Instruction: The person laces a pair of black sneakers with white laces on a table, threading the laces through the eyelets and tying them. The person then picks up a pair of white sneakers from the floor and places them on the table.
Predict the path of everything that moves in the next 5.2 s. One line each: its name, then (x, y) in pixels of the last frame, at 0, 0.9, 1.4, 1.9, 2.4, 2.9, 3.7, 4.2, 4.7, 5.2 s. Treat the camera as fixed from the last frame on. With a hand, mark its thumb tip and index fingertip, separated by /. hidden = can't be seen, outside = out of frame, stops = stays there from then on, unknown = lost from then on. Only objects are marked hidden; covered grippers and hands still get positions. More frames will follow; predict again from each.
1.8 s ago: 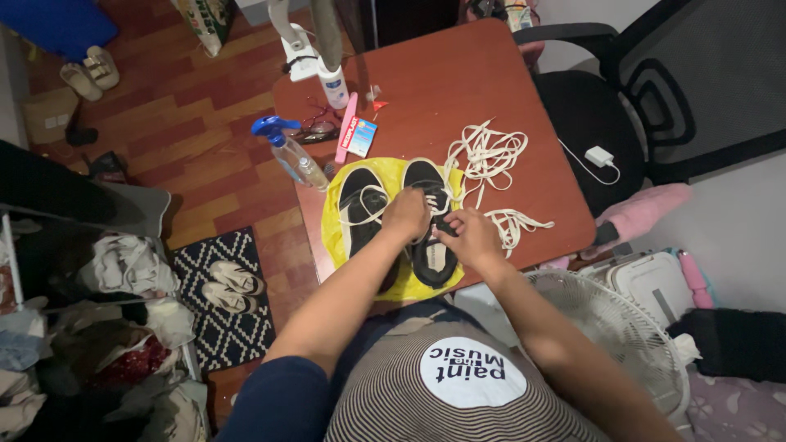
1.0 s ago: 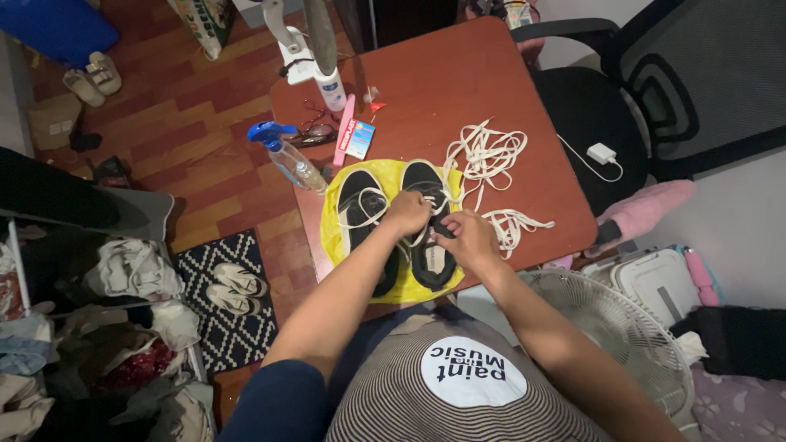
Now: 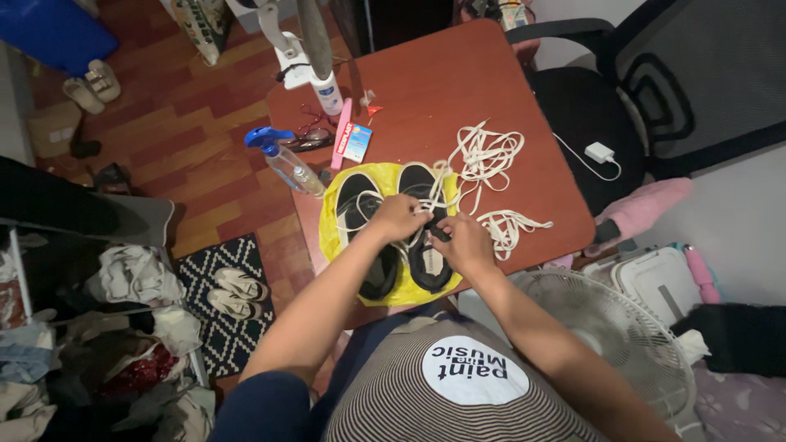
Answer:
white shoelace: (429, 205) (425, 205) (408, 214) (402, 217) (420, 210) (389, 213) (414, 216) stops
left hand: (433, 216)/(417, 219) (420, 199)/(410, 214) (398, 185)/(412, 184) (373, 218)/(363, 192) (409, 214)/(410, 213) (329, 158)/(337, 162) (416, 250)/(413, 229) (414, 247)/(423, 237) (417, 253)/(416, 235) (420, 255)/(412, 234)
right hand: (431, 240)/(440, 228) (430, 238)/(441, 227) (431, 239)/(440, 227) (429, 238)/(440, 226) (430, 236)/(442, 227) (430, 240)/(441, 228) (430, 213)/(431, 213) (427, 215)/(436, 207) (425, 217)/(432, 214) (431, 214)/(431, 214)

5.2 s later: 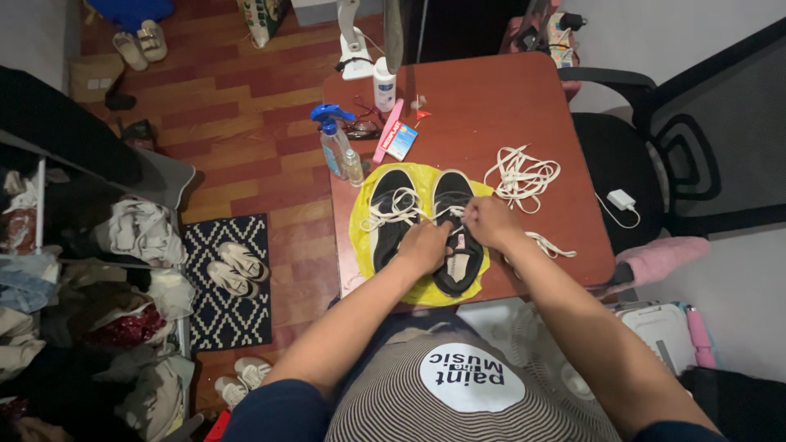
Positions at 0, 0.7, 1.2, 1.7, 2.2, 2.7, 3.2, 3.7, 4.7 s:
white shoelace: (452, 212) (459, 213) (460, 205) (462, 204) (463, 204) (467, 203) (473, 210) (459, 208) (461, 211)
left hand: (450, 252)/(446, 231) (452, 251)/(448, 232) (450, 249)/(448, 229) (452, 249)/(451, 228) (452, 245)/(450, 226) (451, 248)/(451, 225) (453, 252)/(451, 227) (451, 250)/(449, 225) (453, 209)/(451, 211)
right hand: (469, 215)/(468, 216) (476, 203)/(478, 207) (474, 209)/(470, 213) (476, 204)/(474, 209) (462, 222)/(476, 214) (499, 183)/(499, 183) (515, 169)/(511, 166) (487, 203)/(481, 206) (464, 240)/(478, 234)

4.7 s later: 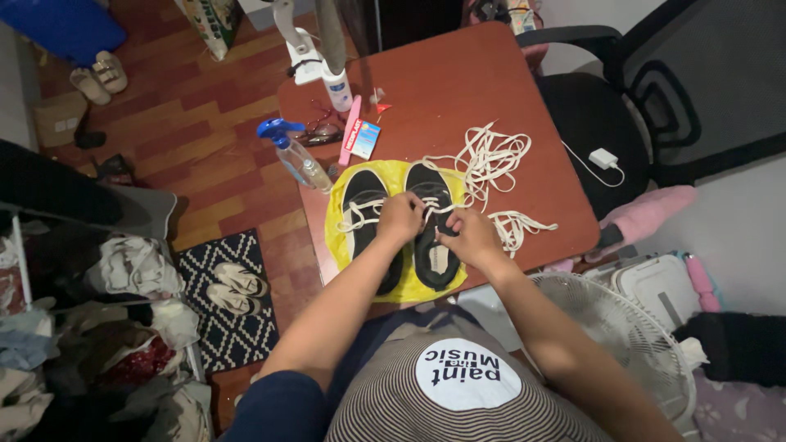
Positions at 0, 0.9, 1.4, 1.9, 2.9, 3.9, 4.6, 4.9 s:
white shoelace: (432, 206) (439, 207) (439, 208) (438, 208) (437, 202) (425, 208) (403, 209) (409, 210)
left hand: (423, 206)/(422, 209) (431, 203)/(426, 203) (432, 203)/(423, 200) (431, 205)/(424, 204) (431, 194)/(425, 207) (418, 212)/(414, 225) (355, 224)/(355, 220) (379, 226)/(381, 222)

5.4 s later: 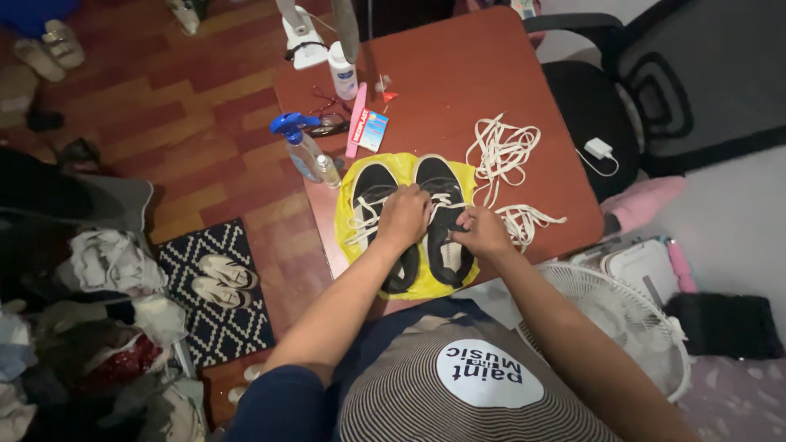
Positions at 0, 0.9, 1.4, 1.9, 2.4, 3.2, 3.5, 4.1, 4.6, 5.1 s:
left hand: (427, 206)/(426, 206) (427, 210)/(426, 199) (397, 179)/(390, 176) (449, 246)/(439, 214) (449, 253)/(439, 223) stops
right hand: (450, 238)/(462, 227) (453, 239)/(465, 227) (457, 241)/(468, 231) (462, 204)/(459, 204) (448, 201)/(455, 201) (442, 206)/(451, 202) (442, 197)/(446, 198) (443, 190)/(450, 187) (463, 165)/(462, 164) (452, 190)/(452, 191)

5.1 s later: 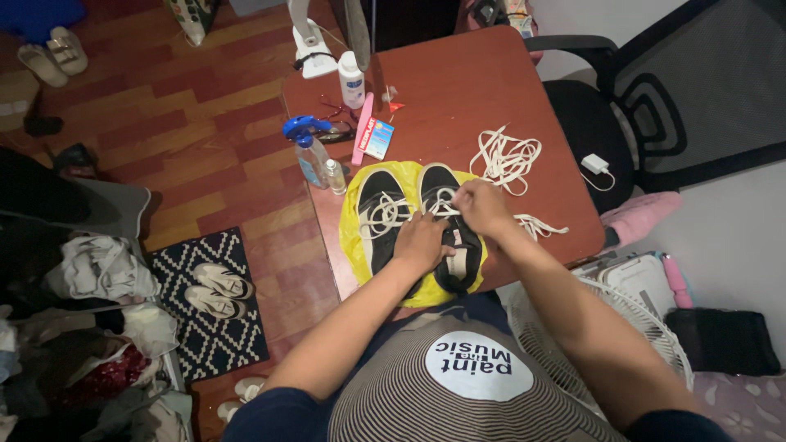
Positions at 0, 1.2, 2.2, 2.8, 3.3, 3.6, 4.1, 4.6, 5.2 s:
white shoelace: (443, 204) (445, 188) (445, 189) (449, 197) (453, 200) (455, 198) (460, 193) (448, 189) (438, 197)
left hand: (454, 255)/(446, 226) (456, 254)/(449, 224) (456, 252)/(448, 223) (445, 204)/(444, 197) (450, 202)/(445, 198) (445, 194)/(446, 190) (449, 193)/(448, 195) (447, 181)/(440, 184) (427, 174)/(422, 178)
right hand: (459, 194)/(459, 196) (480, 156)/(483, 155) (499, 144)/(497, 149) (459, 232)/(471, 220) stops

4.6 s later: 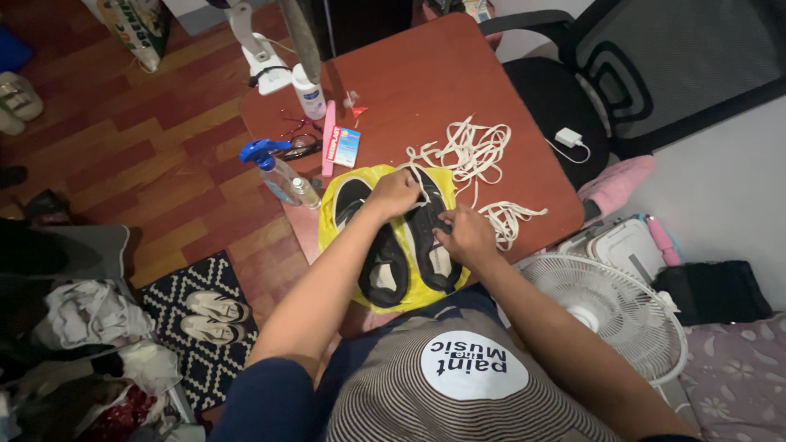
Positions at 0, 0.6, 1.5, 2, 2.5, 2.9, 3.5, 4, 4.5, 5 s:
white shoelace: (419, 192) (407, 204) (425, 191) (398, 208) (425, 195) (419, 195) (410, 204) (433, 191) (419, 194) (412, 196)
left hand: (416, 183)/(411, 187) (392, 183)/(388, 187) (416, 200)/(414, 200) (358, 158)/(357, 164) (420, 206)/(413, 198) (403, 170)/(398, 173) (372, 182)/(368, 179) (428, 197)/(424, 195) (398, 176)/(396, 184) (389, 157)/(380, 161)

